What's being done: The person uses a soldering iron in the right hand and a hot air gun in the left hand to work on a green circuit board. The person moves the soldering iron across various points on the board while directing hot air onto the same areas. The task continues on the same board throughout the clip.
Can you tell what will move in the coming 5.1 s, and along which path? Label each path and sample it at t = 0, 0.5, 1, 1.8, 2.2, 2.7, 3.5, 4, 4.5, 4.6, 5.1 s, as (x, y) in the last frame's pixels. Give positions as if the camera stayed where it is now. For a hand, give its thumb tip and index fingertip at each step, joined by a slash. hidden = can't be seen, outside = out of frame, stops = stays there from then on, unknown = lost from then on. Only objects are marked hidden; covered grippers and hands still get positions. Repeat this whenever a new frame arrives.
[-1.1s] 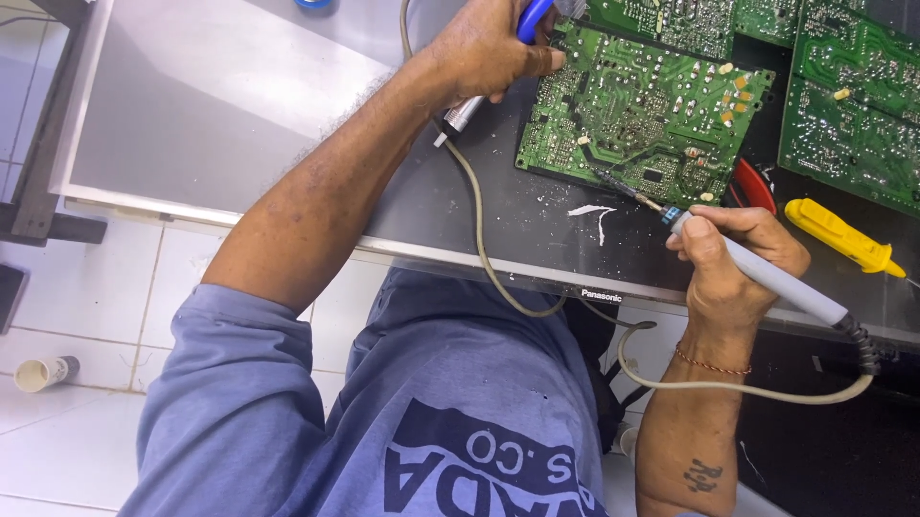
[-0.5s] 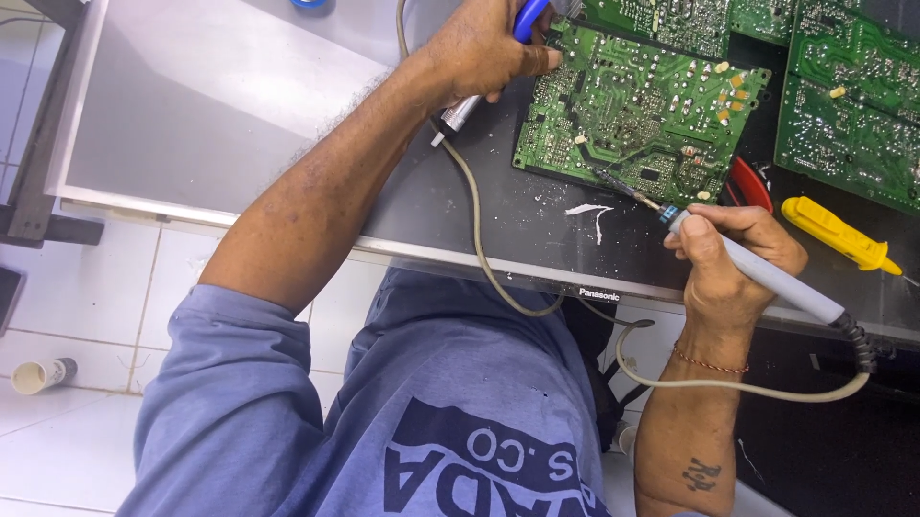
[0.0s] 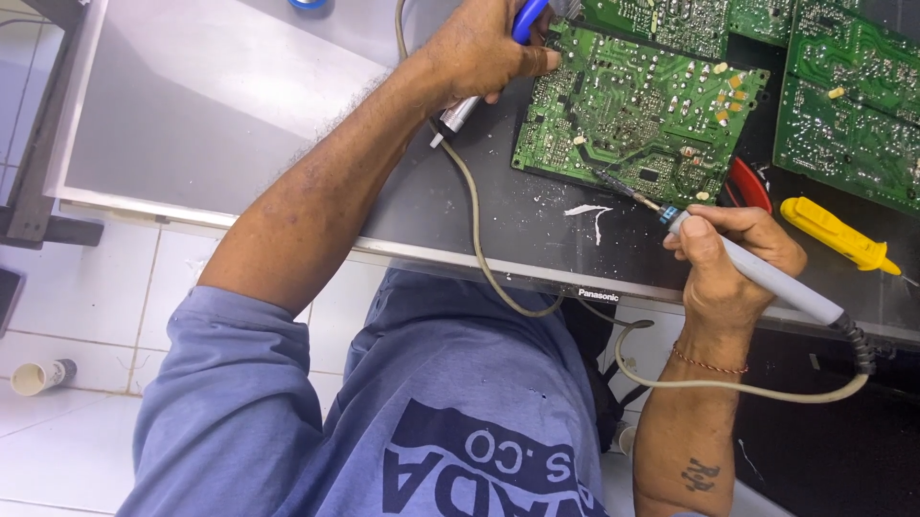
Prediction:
grey soldering iron: (747, 263) (742, 261) (741, 260) (741, 260) (740, 261) (740, 261) (740, 261) (743, 261) (839, 218) (846, 206) (878, 168)
right hand: (690, 217)/(695, 211) (686, 215)/(689, 209) (684, 213)/(688, 209) (684, 215)/(685, 209) (685, 215)/(686, 209) (683, 215)/(687, 209) (683, 214)/(686, 210) (688, 215)/(691, 208) (787, 182)/(785, 186) (791, 166)/(786, 171) (824, 126)/(817, 137)

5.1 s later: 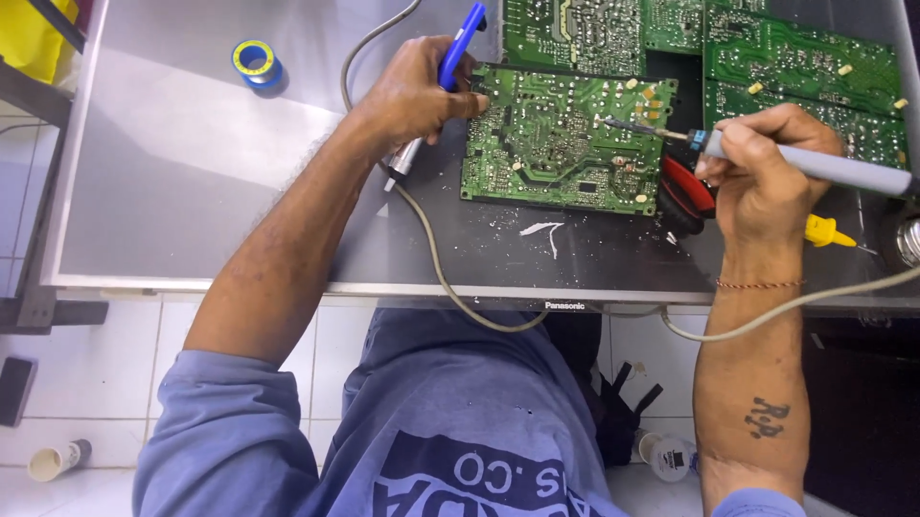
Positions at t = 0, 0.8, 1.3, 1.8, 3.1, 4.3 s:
grey soldering iron: (783, 157) (799, 132) (795, 155) (793, 163) (739, 142) (709, 146)
blue and silver desoldering pump: (436, 103) (425, 97) (428, 84) stops
left hand: (485, 105)/(472, 83) (482, 101)/(465, 83) (486, 84)/(461, 72) (481, 86)/(465, 80) (484, 83)/(464, 66) (481, 84)/(465, 65)
right hand: (730, 126)/(727, 137) (740, 116)/(736, 113) (737, 132)/(725, 130) (737, 141)/(730, 139) (678, 118)/(676, 121) (648, 123)/(649, 123)

